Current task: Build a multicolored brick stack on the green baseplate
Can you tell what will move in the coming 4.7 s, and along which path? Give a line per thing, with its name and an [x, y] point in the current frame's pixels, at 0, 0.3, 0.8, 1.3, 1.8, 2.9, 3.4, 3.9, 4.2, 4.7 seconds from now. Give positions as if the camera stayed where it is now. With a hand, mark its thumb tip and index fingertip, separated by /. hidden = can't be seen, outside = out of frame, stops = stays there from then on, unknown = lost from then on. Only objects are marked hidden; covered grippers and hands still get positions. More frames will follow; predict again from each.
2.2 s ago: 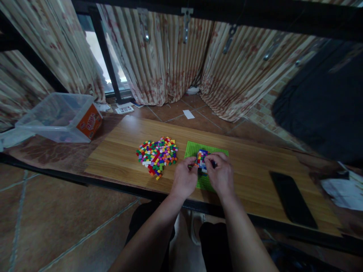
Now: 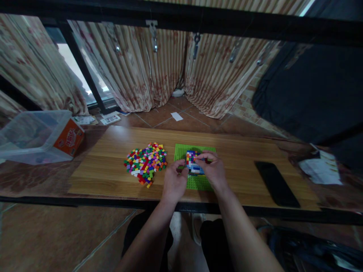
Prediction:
left hand: [187, 169]/[188, 161] [189, 171]/[188, 160] [189, 171]/[188, 159] [189, 172]/[188, 160] [190, 173]/[189, 158] [189, 176]/[188, 158] stops
right hand: [196, 158]/[197, 158] [197, 158]/[197, 158] [197, 157]/[197, 158] [196, 158]/[197, 158] [199, 156]/[200, 154] [201, 163]/[196, 162] [202, 162]/[198, 158] [199, 159]/[196, 156] [199, 160]/[196, 156] [208, 156]/[205, 152]

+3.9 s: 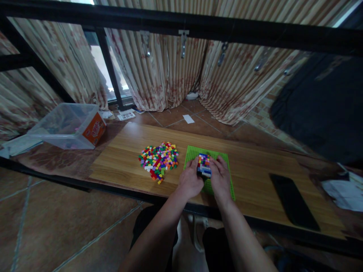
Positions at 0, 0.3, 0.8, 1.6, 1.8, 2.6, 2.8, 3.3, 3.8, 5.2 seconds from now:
small yellow brick: [160, 181] [160, 181] [160, 181] hidden hidden [167, 176] [176, 184] [211, 200] hidden [198, 146]
small orange brick: hidden hidden hidden hidden hidden hidden hidden hidden [241, 186] [209, 156]
small red brick: hidden hidden hidden hidden hidden [150, 175] [159, 186] hidden hidden hidden
left hand: [198, 179]/[199, 157] [199, 178]/[199, 157] [198, 178]/[199, 163] [141, 191]/[143, 180] [150, 184]/[150, 175] [154, 178]/[151, 177] [166, 190]/[164, 184] [215, 204]/[213, 208] [237, 188]/[238, 195] [201, 146]/[200, 154]
right hand: [211, 162]/[207, 159] [211, 163]/[208, 159] [221, 160]/[218, 156] [162, 184]/[163, 181] [160, 181]/[162, 181] [168, 178]/[165, 177] [177, 184]/[176, 180] [214, 202]/[210, 196] [242, 187]/[234, 184] [211, 156]/[206, 158]

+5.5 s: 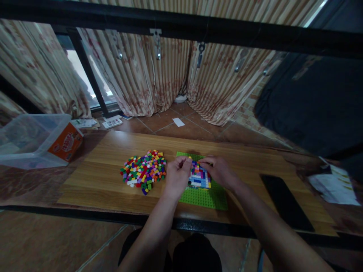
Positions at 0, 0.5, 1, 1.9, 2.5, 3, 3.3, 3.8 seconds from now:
small yellow brick: [190, 158] [198, 162] [204, 163] [199, 163] hidden hidden hidden hidden
small red brick: hidden hidden hidden [185, 162] [190, 162] [199, 163] [202, 163] [210, 161]
small orange brick: hidden hidden hidden hidden hidden [200, 160] [200, 161] [187, 156]
left hand: [192, 159]/[192, 167] [200, 165]/[203, 169] [183, 156]/[184, 157] [183, 164]/[183, 156] [192, 161]/[192, 154] [200, 164]/[202, 162] [201, 165]/[204, 165] [190, 159]/[191, 158]
right hand: [201, 164]/[196, 165] [201, 163]/[195, 163] [207, 163]/[204, 165] [202, 163]/[199, 165] [200, 168]/[196, 163] [203, 164]/[199, 163] [204, 164]/[199, 164] [211, 163]/[207, 163]

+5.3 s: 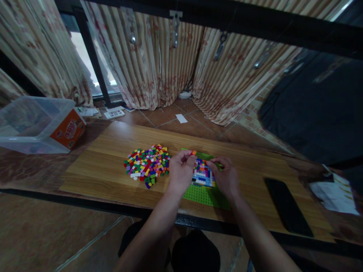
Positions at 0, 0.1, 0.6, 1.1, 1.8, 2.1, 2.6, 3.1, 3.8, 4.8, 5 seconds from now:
small orange brick: [194, 153] [194, 152] [195, 153] [200, 157] [207, 160] [212, 163] [209, 165] [211, 164] [208, 162] hidden hidden
small red brick: hidden hidden hidden hidden [205, 161] [195, 155] [195, 155] [195, 155] [195, 156] [213, 163] [210, 165]
left hand: [196, 155]/[196, 155] [196, 156]/[196, 155] [197, 157]/[198, 155] [200, 160]/[203, 157] [203, 162]/[205, 161] [196, 157]/[197, 155] [196, 157]/[198, 156] [196, 157]/[197, 156] [197, 158]/[198, 156] [200, 160]/[201, 158] [192, 157]/[193, 154]
right hand: [209, 161]/[210, 163] [208, 161]/[209, 163] [205, 160]/[205, 163] [215, 159]/[210, 158] [212, 160]/[208, 160] [215, 164]/[210, 165] [209, 163]/[209, 166] [212, 163]/[210, 166] [207, 160]/[205, 163] [216, 164]/[213, 165] [213, 166]/[210, 167]

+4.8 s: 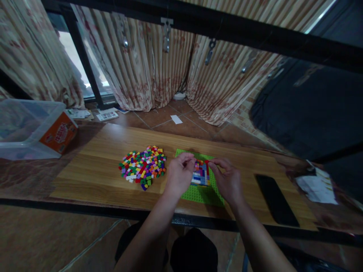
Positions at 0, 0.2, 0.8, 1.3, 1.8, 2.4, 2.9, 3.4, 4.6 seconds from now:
left hand: [194, 160]/[196, 158] [187, 157]/[187, 155] [189, 159]/[191, 157] [190, 160]/[191, 158] [180, 156]/[179, 153] [133, 193]/[133, 187] [131, 201]/[133, 191] [140, 199]/[141, 187] [141, 197]/[142, 186]
right hand: [210, 163]/[207, 165] [207, 165]/[204, 167] [201, 164]/[202, 161] [199, 164]/[201, 162] [220, 164]/[217, 163] [169, 184]/[165, 178] [140, 193]/[136, 191] [148, 178]/[142, 175] [147, 174]/[144, 177]

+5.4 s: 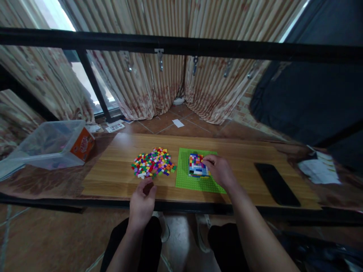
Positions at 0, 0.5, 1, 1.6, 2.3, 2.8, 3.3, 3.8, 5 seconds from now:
left hand: [155, 186]/[152, 180] [155, 186]/[152, 180] [155, 186]/[152, 180] [155, 186]/[153, 181] [151, 171]/[150, 169] [153, 168]/[153, 164] [152, 166]/[151, 161] [153, 165]/[155, 160] [164, 160]/[164, 159]
right hand: [203, 161]/[201, 163] [205, 159]/[203, 160] [202, 156]/[203, 155] [201, 157]/[201, 156] [210, 154]/[208, 155] [207, 155]/[206, 156] stops

